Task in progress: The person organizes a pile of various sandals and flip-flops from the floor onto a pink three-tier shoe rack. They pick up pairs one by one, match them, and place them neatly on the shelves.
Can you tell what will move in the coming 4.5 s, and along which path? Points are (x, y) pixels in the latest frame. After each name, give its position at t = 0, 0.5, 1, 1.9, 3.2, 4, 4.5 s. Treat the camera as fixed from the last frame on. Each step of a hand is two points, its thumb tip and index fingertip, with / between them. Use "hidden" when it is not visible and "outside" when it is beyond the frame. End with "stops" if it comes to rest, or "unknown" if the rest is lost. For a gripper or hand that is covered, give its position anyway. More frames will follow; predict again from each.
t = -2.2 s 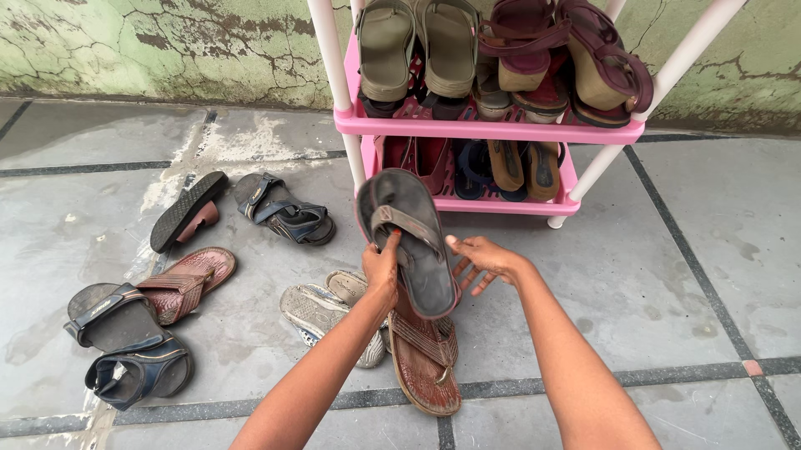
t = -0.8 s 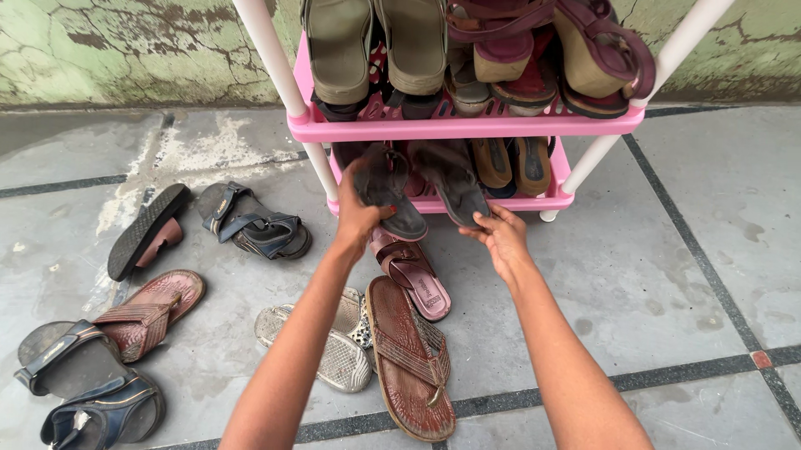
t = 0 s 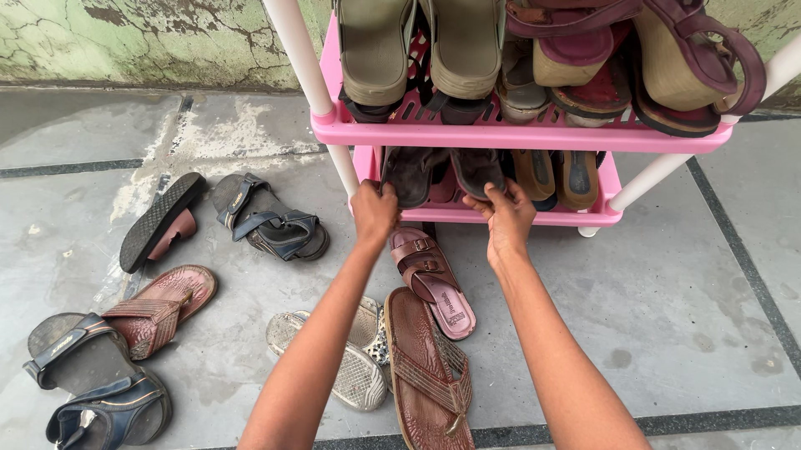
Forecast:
dark grey flip-flop: (478, 171) (461, 167) (459, 176) stops
dark grey flip-flop: (405, 176) (395, 164) (389, 162) (385, 173) stops
navy strap sandal: (95, 380) (95, 380) (95, 380) (95, 380) (350, 271) (409, 288) (415, 282)
left hand: (389, 183)/(386, 195) (384, 165)/(373, 174) (386, 181)/(370, 159) (155, 375)/(94, 376) (409, 292)/(404, 273) (302, 253)/(282, 239) (278, 229)/(241, 214)
right hand: (489, 183)/(492, 175) (463, 187)/(468, 174) (462, 194)/(495, 179) (479, 197)/(479, 190) (436, 275)/(439, 271) (453, 308)/(456, 280) (474, 296)/(463, 276)

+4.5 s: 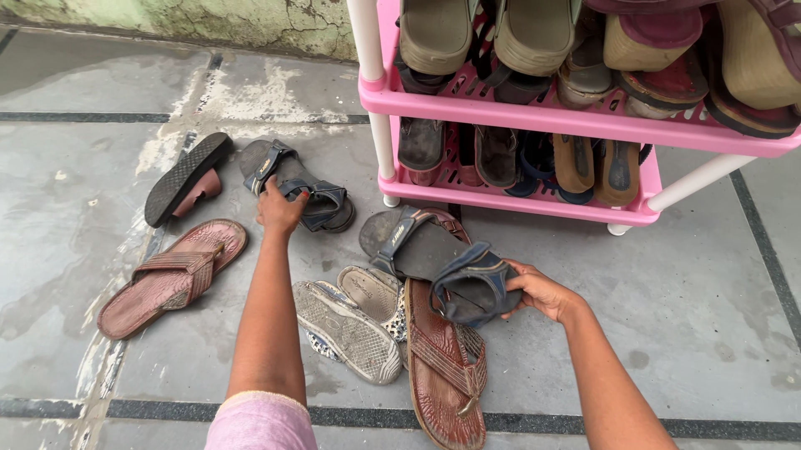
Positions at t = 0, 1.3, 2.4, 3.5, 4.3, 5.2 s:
navy strap sandal: (441, 264) (473, 323) (473, 323) (473, 323) (473, 323) (462, 284)
navy strap sandal: (297, 186) (454, 257) (517, 267) (516, 262) (469, 225) (338, 262)
left hand: (304, 197)/(267, 178) (481, 215)/(480, 217) (516, 228)/(548, 254) (511, 221)/(549, 240) (460, 146)/(451, 165) (376, 235)/(359, 230)
right hand: (499, 284)/(488, 263) (487, 226)/(484, 199) (532, 232)/(523, 214) (585, 279)/(557, 271) (552, 241)/(559, 212) (503, 270)/(500, 252)

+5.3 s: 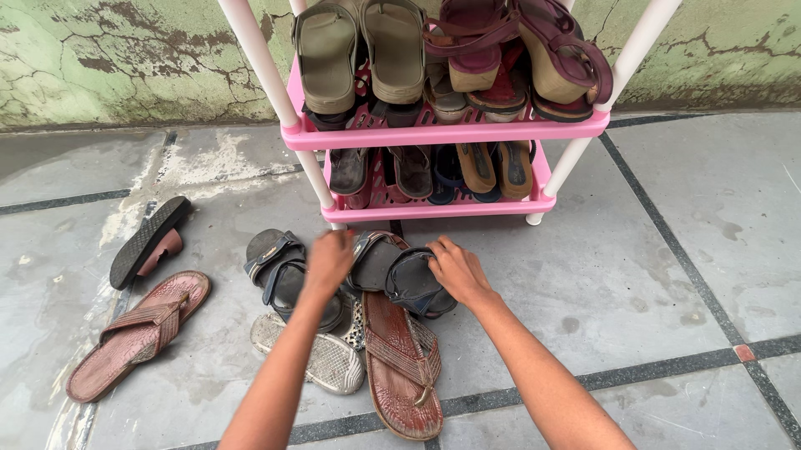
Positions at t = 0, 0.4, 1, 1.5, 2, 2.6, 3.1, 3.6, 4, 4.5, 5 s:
navy strap sandal: (398, 271) (393, 277) (393, 282) (394, 277) (397, 266) (429, 272) (421, 270) (487, 238) (565, 101) outside outside
navy strap sandal: (292, 279) (292, 279) (292, 280) (294, 280) (295, 262) (315, 271) (312, 276) (278, 283) (290, 147) outside outside
left hand: (351, 233)/(347, 240) (415, 269)/(409, 271) (264, 262)/(239, 302) (291, 286)/(289, 294) (270, 269)/(279, 260) (302, 286)/(296, 269) (303, 293)/(302, 297) (222, 272)/(226, 268) (208, 160)/(232, 126) outside outside
right hand: (434, 258)/(431, 244) (417, 284)/(422, 253) (448, 287)/(456, 273) (433, 276)/(434, 276) (432, 250)/(427, 252) (468, 244)/(467, 259) (459, 251)/(458, 254) (570, 189)/(551, 186) (745, 72)/(719, 75) outside outside

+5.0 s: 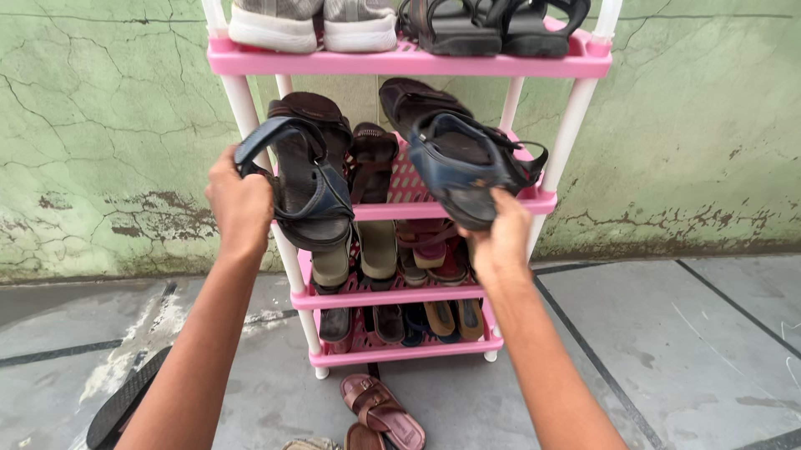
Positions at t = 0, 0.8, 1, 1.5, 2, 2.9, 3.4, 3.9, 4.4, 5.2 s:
navy strap sandal: (448, 150) (382, 155) (376, 149) (376, 139) (363, 145) (370, 163) stops
navy strap sandal: (304, 169) (306, 139) (308, 142) (306, 140) (294, 138) (303, 157) stops
brown leather flip-flop: (364, 439) (364, 439) (364, 439) (364, 439) (364, 439) (364, 439) (364, 439) (364, 439) (364, 439) outside
left hand: (248, 182)/(245, 149) (345, 196)/(332, 167) (338, 202)/(346, 177) (329, 175)/(340, 150) (312, 184)/(322, 149) (327, 223)/(325, 174) (319, 390)/(328, 348) (298, 437)/(292, 411) outside/(264, 432) outside
right hand: (495, 190)/(479, 184) (410, 181)/(437, 173) (361, 214)/(405, 155) (414, 174)/(404, 150) (389, 192)/(371, 168) (386, 221)/(392, 173) (432, 332)/(427, 328) (427, 361)/(424, 357) (411, 379)/(409, 374) outside

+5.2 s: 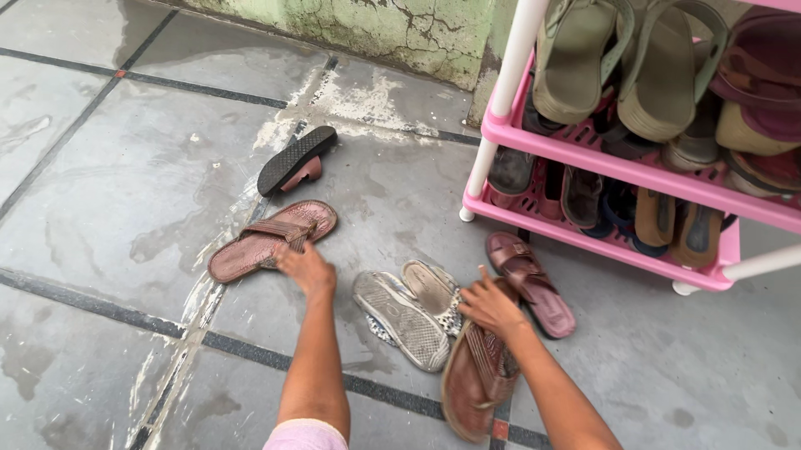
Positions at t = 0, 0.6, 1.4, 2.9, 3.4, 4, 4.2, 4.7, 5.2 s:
brown leather flip-flop: (273, 240) (280, 268) (436, 273) hidden hidden outside outside outside outside
brown leather flip-flop: (481, 363) (479, 262) (572, 277) (746, 177) outside outside outside outside outside
left hand: (318, 270)/(308, 252) (287, 236)/(263, 241) (402, 280)/(378, 289) (427, 94)/(402, 72) outside outside outside outside outside
right hand: (480, 313)/(468, 303) (511, 263)/(522, 249) (597, 266)/(607, 280) outside/(794, 206) outside outside outside outside outside

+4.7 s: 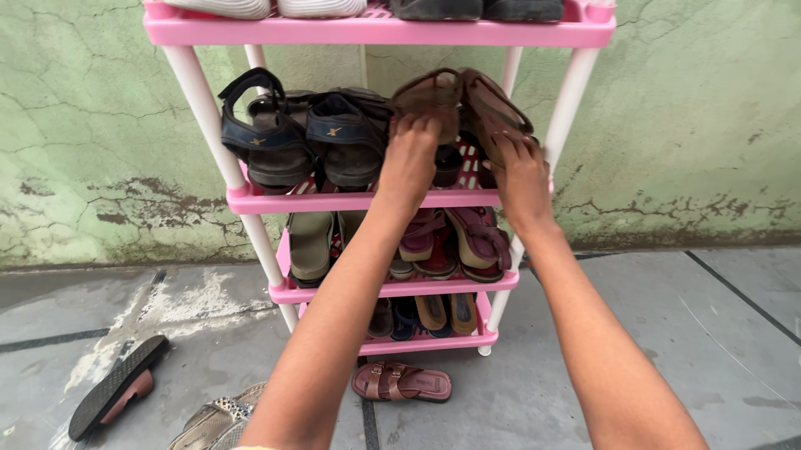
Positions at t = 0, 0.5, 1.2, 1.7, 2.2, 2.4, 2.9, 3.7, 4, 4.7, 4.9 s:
brown leather flip-flop: (425, 108) (429, 127) (429, 127) hidden hidden hidden hidden hidden hidden hidden hidden
pink buckled slide with black sole: (119, 386) (119, 386) (119, 386) (119, 386) (119, 386) (128, 360) (115, 374) (149, 398) (259, 384) (311, 395) (311, 395)
beige leopard-strap flip-flop: (221, 449) (221, 449) (221, 449) (221, 449) (221, 449) (221, 449) (221, 449) (221, 449) (221, 449) outside (227, 429)
left hand: (420, 147)/(430, 132) (413, 196)/(430, 163) (322, 358)/(328, 351) (172, 387)/(167, 381) (144, 387)/(142, 378) (142, 386)/(133, 376) (128, 377)/(118, 383) (131, 361)/(129, 349) (209, 330)/(197, 306) outside/(226, 420) (246, 439)/(211, 419)
right hand: (492, 168)/(497, 135) (475, 180)/(512, 131) (389, 344)/(375, 324) (350, 362)/(331, 354) (262, 384)/(247, 379) (279, 380)/(265, 377) (310, 377)/(298, 372) (355, 395)/(345, 391) (374, 403)/(368, 397) (365, 409)/(361, 404) (368, 408)/(362, 403)

